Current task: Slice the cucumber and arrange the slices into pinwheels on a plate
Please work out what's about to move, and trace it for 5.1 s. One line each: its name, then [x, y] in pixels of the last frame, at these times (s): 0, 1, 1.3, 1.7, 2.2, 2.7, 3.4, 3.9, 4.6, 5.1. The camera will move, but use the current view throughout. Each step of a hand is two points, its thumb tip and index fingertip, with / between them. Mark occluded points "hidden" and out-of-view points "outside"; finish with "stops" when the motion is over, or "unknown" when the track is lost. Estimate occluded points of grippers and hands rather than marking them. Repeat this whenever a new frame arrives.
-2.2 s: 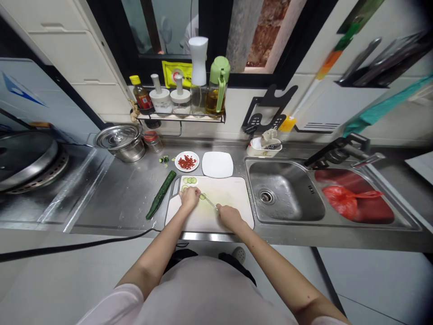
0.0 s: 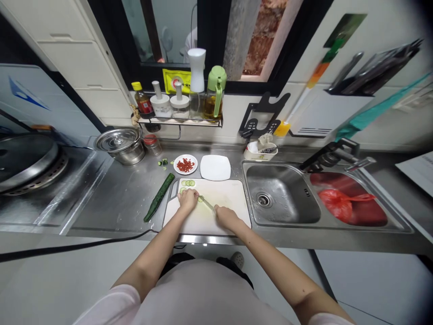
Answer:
cucumber slice: [200, 198] [203, 199] [204, 200] [202, 198] [184, 204] [182, 201] hidden hidden hidden hidden
cucumber slice: [192, 183] [192, 183] [192, 183] [192, 183] [192, 183] [192, 183] [192, 183] [192, 182] [199, 198] [199, 202]
left hand: [196, 196]/[198, 197] [199, 199]/[200, 197] [200, 199]/[202, 196] [198, 199]/[198, 196] [181, 205]/[180, 204] [179, 202]/[179, 202] [184, 195]/[185, 191] [190, 184]/[190, 181] [195, 196]/[197, 194] [192, 197]/[196, 197]

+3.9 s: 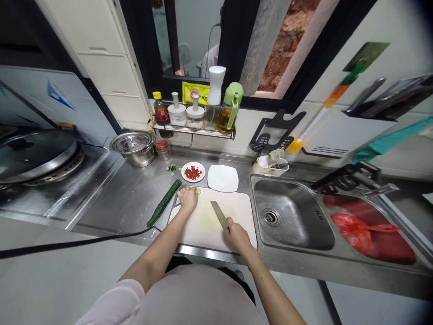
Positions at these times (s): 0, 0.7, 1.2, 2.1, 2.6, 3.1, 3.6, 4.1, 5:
kitchen knife with black handle: [223, 221] [222, 220] [219, 224] [216, 226] stops
cucumber slice: [198, 191] [204, 208] [203, 212] stops
left hand: [196, 193]/[196, 189] [200, 206]/[202, 204] stops
right hand: [230, 229]/[227, 225] [229, 229]/[226, 224] [227, 231]/[224, 227] [225, 235]/[220, 229] [224, 233]/[218, 229] [226, 238]/[221, 233] stops

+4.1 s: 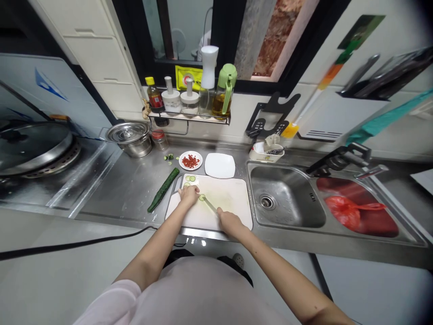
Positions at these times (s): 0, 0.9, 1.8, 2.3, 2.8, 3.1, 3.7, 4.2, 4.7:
kitchen knife with black handle: [215, 210] [215, 209] [231, 208] stops
cucumber slice: [202, 198] [202, 198] [203, 197] [204, 198] [194, 208] [185, 202] [184, 201] hidden hidden
left hand: [198, 194]/[199, 193] [198, 194]/[199, 193] [201, 196]/[200, 194] [201, 197]/[202, 197] [193, 207]/[191, 208] [183, 201]/[182, 201] [180, 201]/[181, 200] [187, 191]/[187, 189] [192, 179]/[193, 176]
right hand: [224, 219]/[219, 214] [223, 218]/[218, 213] [235, 213]/[234, 208] stops

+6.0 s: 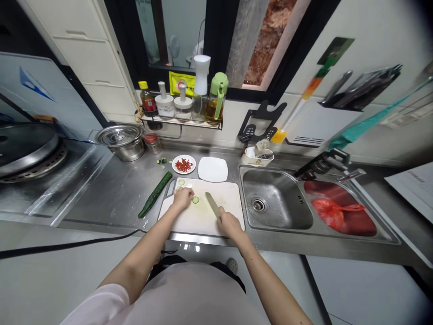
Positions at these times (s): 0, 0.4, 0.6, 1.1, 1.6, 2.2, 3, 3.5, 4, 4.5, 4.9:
kitchen knife with black handle: [216, 212] [208, 213] [207, 213] [206, 212] [206, 211] [206, 211] [206, 211] [207, 212] [209, 214] [216, 215] [226, 208]
left hand: [192, 196]/[193, 196] [193, 197]/[193, 196] [193, 197]/[193, 195] [193, 199]/[194, 196] [194, 199]/[194, 196] [193, 199]/[194, 196] [193, 200]/[194, 196] [193, 200]/[194, 196] [194, 200]/[193, 196] [194, 199]/[193, 197] [185, 201]/[184, 200]
right hand: [223, 218]/[219, 212] [215, 220]/[211, 215] [215, 221]/[210, 215] [214, 219]/[208, 214] [213, 219]/[208, 214] [213, 218]/[209, 214] [214, 220]/[209, 214] [214, 220]/[209, 215] [217, 223]/[212, 218] [223, 222]/[221, 218] [230, 215]/[229, 209]

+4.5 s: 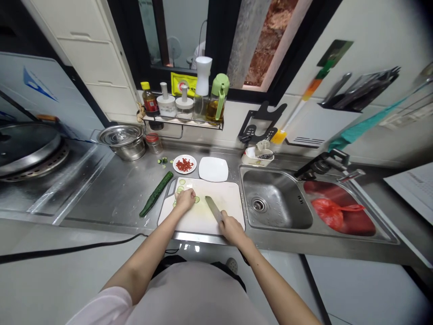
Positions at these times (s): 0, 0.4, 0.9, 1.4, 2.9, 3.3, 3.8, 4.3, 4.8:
kitchen knife with black handle: [217, 215] [227, 208] [226, 208] [226, 208] [224, 207] [224, 207] [213, 214] stops
cucumber slice: [197, 200] [188, 201] [177, 208] stops
cucumber slice: [182, 182] [182, 182] [182, 182] [182, 182] [187, 181] [201, 200] stops
left hand: [195, 199]/[194, 197] [186, 201]/[185, 200] [174, 207]/[173, 205] [171, 208]/[173, 206] [187, 182]/[187, 180] [196, 199]/[198, 197] stops
right hand: [224, 222]/[221, 217] [231, 214]/[230, 208] [230, 214]/[229, 209] [229, 213]/[228, 208] [228, 215]/[226, 208] [228, 215]/[226, 208] [219, 221]/[216, 216] stops

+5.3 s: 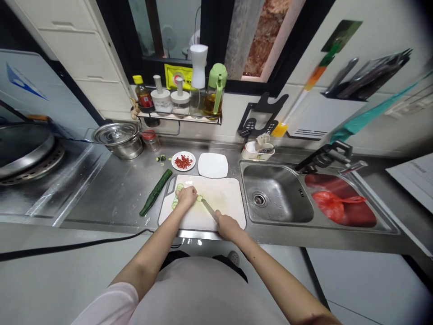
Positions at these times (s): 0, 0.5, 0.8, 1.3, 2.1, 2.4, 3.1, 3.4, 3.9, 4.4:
cucumber slice: [200, 198] [199, 197] [199, 199] [199, 198] [201, 197] [201, 198] [200, 200] [200, 200] [198, 198] [177, 204]
left hand: [196, 195]/[196, 193] [196, 194]/[195, 194] [195, 194]/[195, 194] [196, 194]/[196, 194] [197, 197]/[197, 194] [197, 198]/[198, 196] [196, 198]/[198, 196] [196, 199]/[198, 197] [192, 199]/[195, 196] [173, 205]/[174, 202]

